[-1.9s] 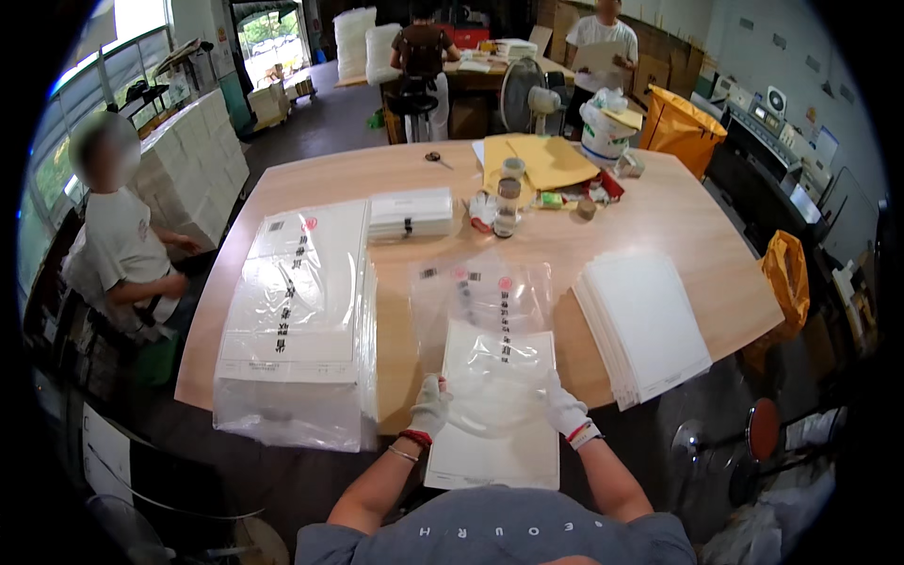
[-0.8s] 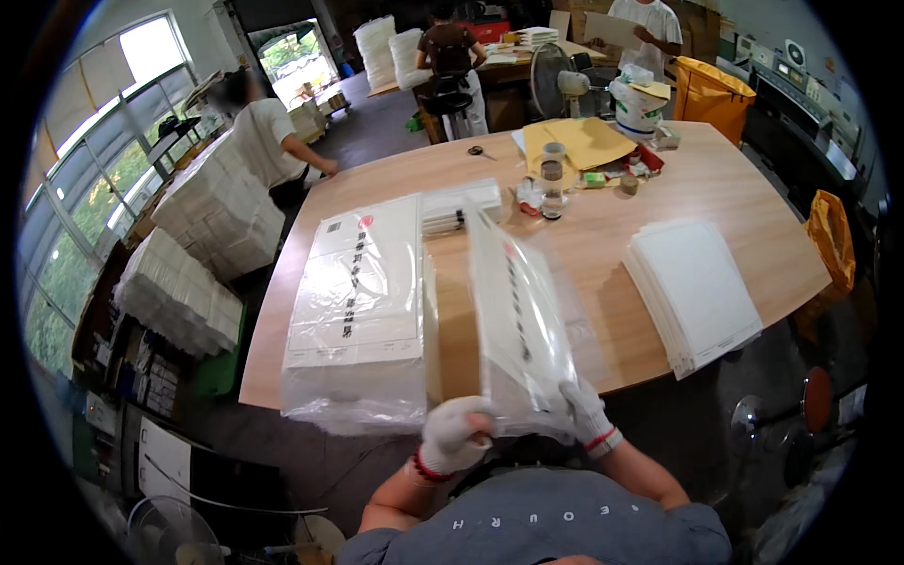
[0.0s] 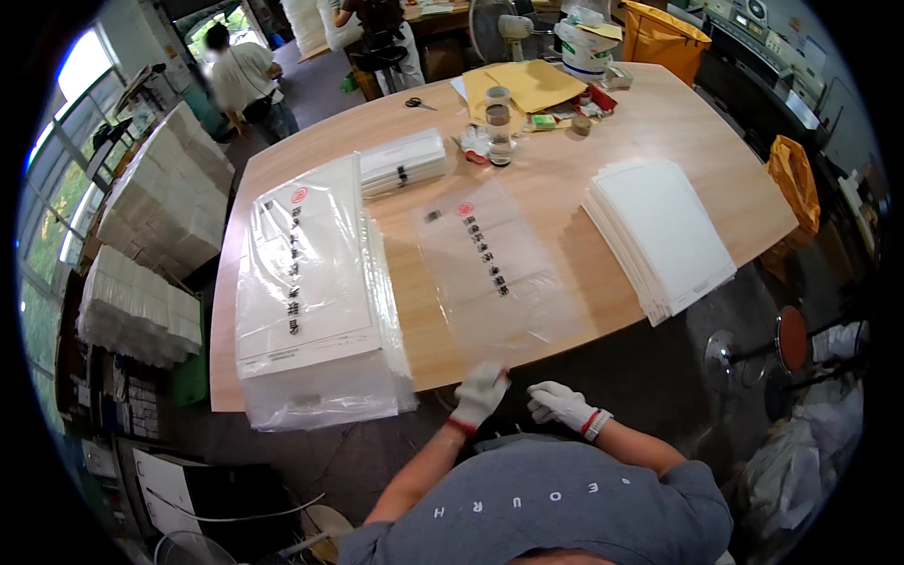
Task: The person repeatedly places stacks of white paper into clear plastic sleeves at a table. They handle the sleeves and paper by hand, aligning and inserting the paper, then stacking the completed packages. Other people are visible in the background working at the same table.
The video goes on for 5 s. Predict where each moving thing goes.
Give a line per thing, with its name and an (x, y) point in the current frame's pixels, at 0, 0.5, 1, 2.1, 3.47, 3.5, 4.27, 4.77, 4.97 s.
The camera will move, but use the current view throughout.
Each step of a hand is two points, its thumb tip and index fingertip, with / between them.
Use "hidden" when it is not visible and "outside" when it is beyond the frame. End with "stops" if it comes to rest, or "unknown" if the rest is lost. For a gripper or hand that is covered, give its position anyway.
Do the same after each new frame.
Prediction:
clear printed plastic sleeve: (492, 271) (491, 260) (498, 244) (501, 264) (510, 262) (512, 263) (528, 343) (532, 326) (515, 293)
white paper bundle: (667, 233) (667, 233) (667, 233) (637, 312) (528, 335) (528, 337) (527, 339) (531, 320) (513, 286)
left hand: (500, 373)/(497, 371) (508, 298)/(504, 301) (521, 264)/(517, 247) (597, 367)/(596, 330) (474, 303)/(465, 289) (474, 306)/(464, 292) (495, 431)/(485, 424) (506, 401)/(509, 399) (488, 404)/(485, 401)
right hand: (535, 392)/(528, 391) (525, 318)/(518, 317) (512, 311)/(515, 298) (679, 338)/(658, 337) (573, 289)/(578, 282) (575, 295)/(579, 290) (599, 418)/(609, 422) (620, 367)/(605, 367) (562, 353)/(542, 344)

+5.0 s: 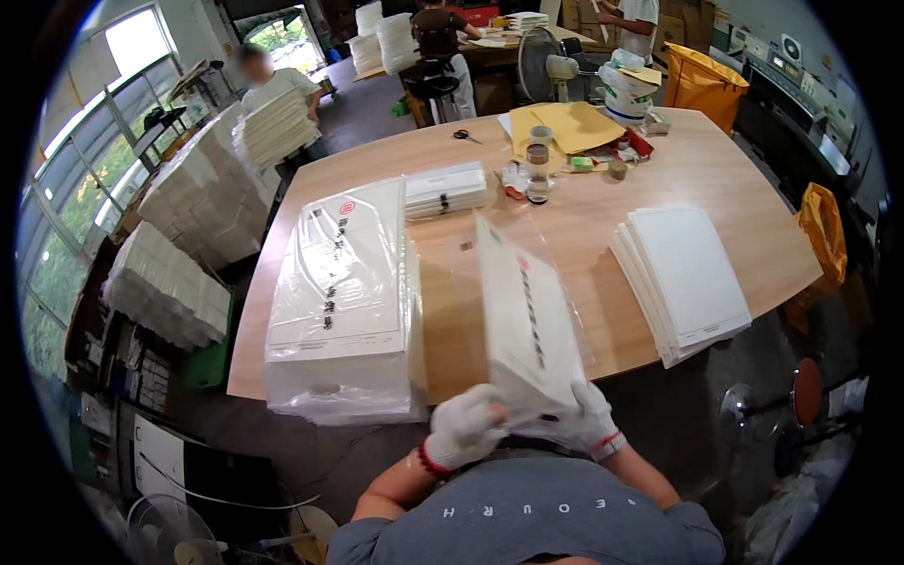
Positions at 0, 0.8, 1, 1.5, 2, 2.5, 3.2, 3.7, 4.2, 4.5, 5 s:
clear printed plastic sleeve: (531, 322) (335, 275) stops
white paper bundle: (531, 316) (335, 272) stops
clear printed plastic sleeve: (472, 290) (472, 290) (513, 287) (510, 279) (528, 278) (528, 288) (528, 288) (550, 299) (537, 295) (532, 306) (535, 370)
white paper bundle: (689, 273) (689, 273) (689, 273) (689, 273) (689, 273) (691, 262) (646, 334) (577, 349) (540, 364) stops
left hand: (493, 418)/(491, 416) (496, 405)/(494, 400) (534, 349)/(527, 349) (499, 295)/(500, 293) (554, 303)/(550, 279) (607, 369)/(615, 356) (604, 371)/(592, 336) (593, 353)/(598, 336) (490, 338)/(489, 327) (489, 369)/(481, 364) (489, 447)/(488, 439)
right hand: (572, 384)/(553, 375) (542, 415)/(536, 415) (568, 403)/(562, 408) (554, 343)/(565, 332) (555, 358)/(553, 351) (688, 322)/(692, 316) (625, 379)/(637, 366) (592, 363)/(607, 345) (594, 329)/(597, 308) (593, 367)/(591, 334) (594, 447)/(595, 418)

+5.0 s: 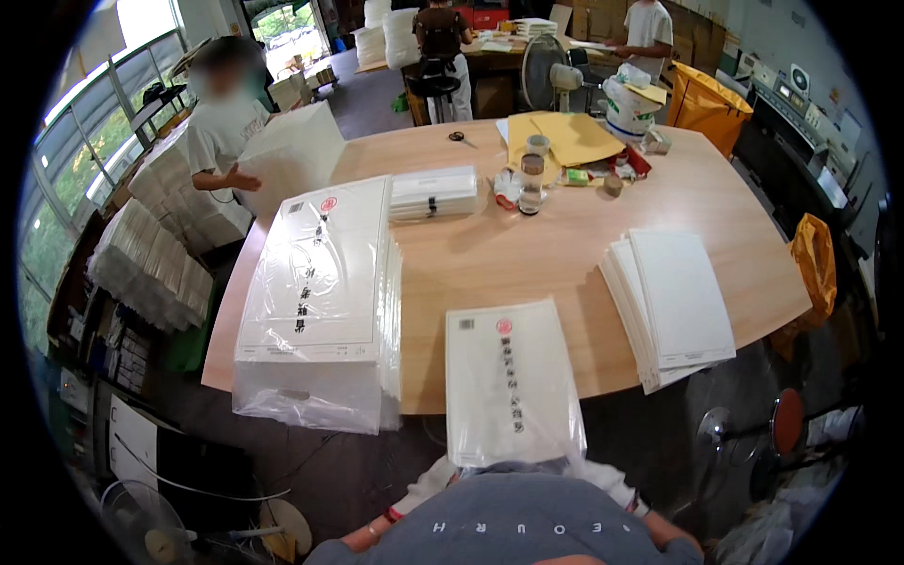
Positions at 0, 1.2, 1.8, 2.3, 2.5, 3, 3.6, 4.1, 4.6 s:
clear printed plastic sleeve: (513, 387) (307, 275) (316, 269) stops
white paper bundle: (513, 381) (305, 270) (315, 265) stops
bunch of printed plastic sleeves: (432, 188) (432, 188) (425, 187) (431, 187) (428, 188) (420, 175) (441, 138) (494, 206) (484, 264)
left hand: (460, 459)/(460, 451) (259, 402)/(263, 395) (354, 409)/(357, 410) (371, 431)/(374, 436) (376, 440)/(379, 444) (384, 451)/(386, 456) (399, 477)/(398, 482) (401, 477)/(398, 480) (414, 453)/(409, 454)
right hand: (567, 467)/(570, 438) (408, 380)/(397, 383) (426, 199)/(425, 185) (426, 205)/(425, 200) (427, 208)/(427, 200) (431, 175)/(431, 170) (447, 115)/(441, 113) (501, 135)/(487, 129) (512, 316)/(503, 313)

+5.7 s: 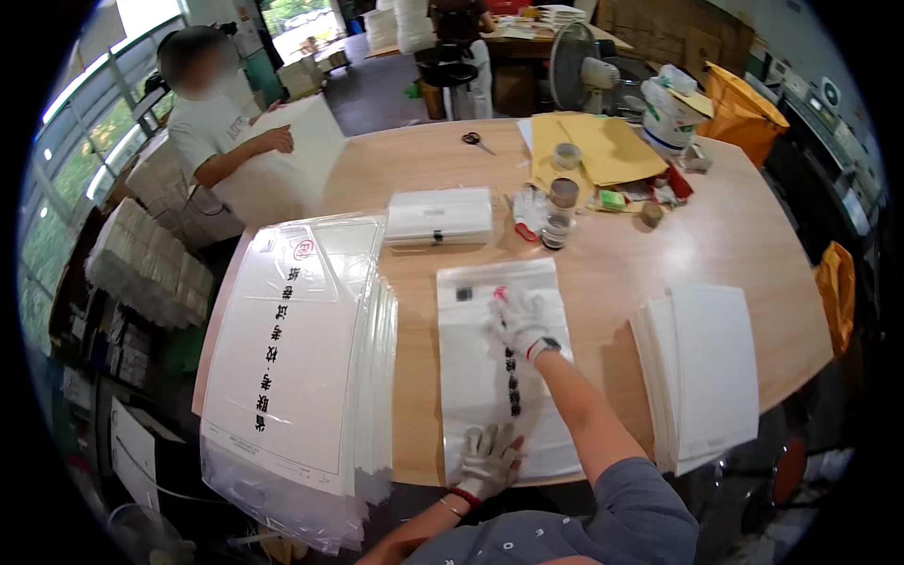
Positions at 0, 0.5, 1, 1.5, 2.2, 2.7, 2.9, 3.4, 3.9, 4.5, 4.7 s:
clear printed plastic sleeve: (506, 367) (515, 368) (508, 365) (504, 375) (514, 371) (514, 371) (514, 371) (546, 369) (526, 369) (529, 428) (526, 433)
white paper bundle: (713, 370) (713, 370) (713, 370) (713, 370) (723, 388) (645, 453) (640, 457) (548, 439) (525, 431) stops
left hand: (519, 460)/(518, 440) (512, 453)/(508, 447) (498, 401)/(499, 394) (530, 386)/(531, 366) (626, 479)/(635, 472) (586, 520)/(605, 475) (543, 476)/(542, 435) (568, 459)/(582, 439) (470, 429)/(460, 419) (463, 514)/(460, 510) (479, 521)/(478, 521)
right hand: (493, 329)/(497, 303) (579, 374)/(571, 364) (535, 421)/(533, 426) (517, 437)/(518, 419) (685, 442)/(685, 439) (629, 492)/(631, 471) (608, 504)/(624, 484) (579, 443)/(598, 434) (577, 417)/(592, 390) (585, 514)/(594, 492) (596, 513)/(593, 497)

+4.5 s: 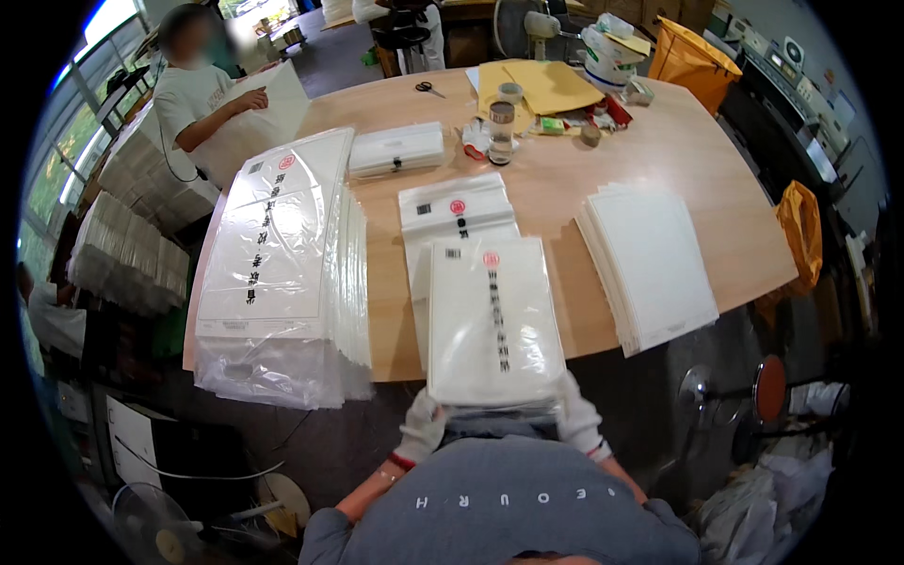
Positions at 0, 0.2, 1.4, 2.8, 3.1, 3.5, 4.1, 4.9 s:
clear printed plastic sleeve: (494, 325) (491, 325) (269, 241) stops
white paper bundle: (494, 321) (491, 321) (270, 236) stops
clear printed plastic sleeve: (455, 226) (455, 226) (471, 271) (476, 266) (476, 266) (476, 266) (499, 256) (494, 341)
white paper bundle: (657, 266) (657, 266) (657, 266) (664, 261) (660, 285) (600, 315) (522, 318) (494, 335)
left hand: (441, 412)/(437, 408) (455, 409)/(454, 408) (488, 334)/(482, 330) (532, 331)/(538, 315) (590, 351)/(600, 356) (552, 405)/(562, 351) (545, 336)/(552, 303) (438, 419)/(437, 417)
right hand: (558, 400)/(563, 376) (571, 405)/(566, 389) (529, 391)/(525, 387) (651, 335)/(660, 319) (626, 355)/(632, 352) (579, 360)/(582, 346) (539, 339)/(545, 316) (550, 428)/(553, 400)

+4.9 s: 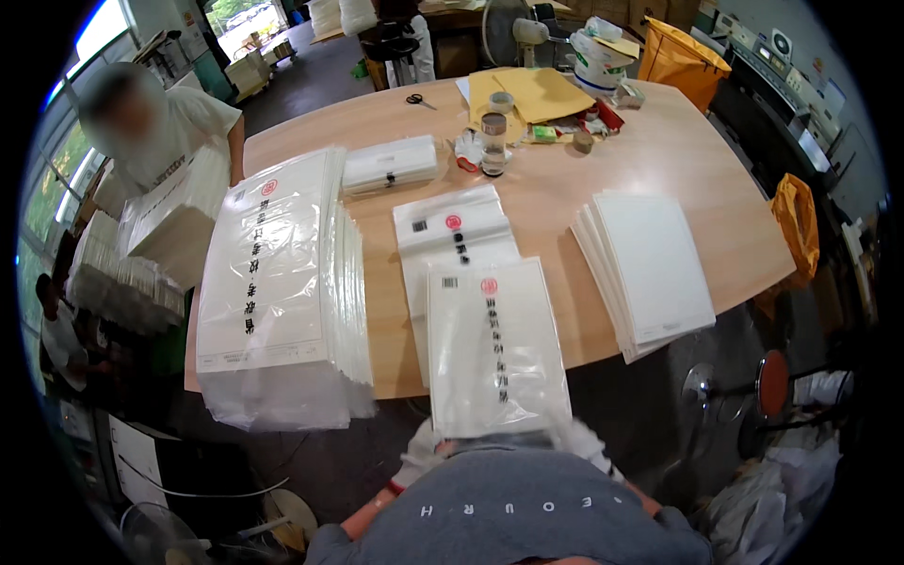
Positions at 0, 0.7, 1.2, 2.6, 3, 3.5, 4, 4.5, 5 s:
clear printed plastic sleeve: (494, 353) (314, 271) (266, 266) stops
white paper bundle: (494, 347) (315, 255) (267, 262) stops
clear printed plastic sleeve: (452, 247) (452, 247) (452, 247) (472, 273) (481, 287) (481, 287) (467, 284) (477, 271) (484, 306)
white paper bundle: (654, 264) (654, 264) (654, 264) (654, 264) (662, 262) (616, 349) (536, 352) (501, 341) (488, 351)
left hand: (442, 432)/(441, 430) (237, 428)/(250, 418) (435, 396)/(435, 390) (504, 297)/(494, 264) (549, 356)/(556, 343) (565, 388)/(570, 358) (493, 301)/(482, 275) (499, 328)/(499, 309) (440, 377)/(433, 376)
right hand: (554, 437)/(555, 409) (425, 364)/(407, 354) (474, 396)/(467, 392) (524, 349)/(525, 337) (645, 325)/(658, 307) (650, 369)/(630, 367) (572, 390)/(571, 370) (540, 296)/(552, 276) (553, 379)/(557, 339)

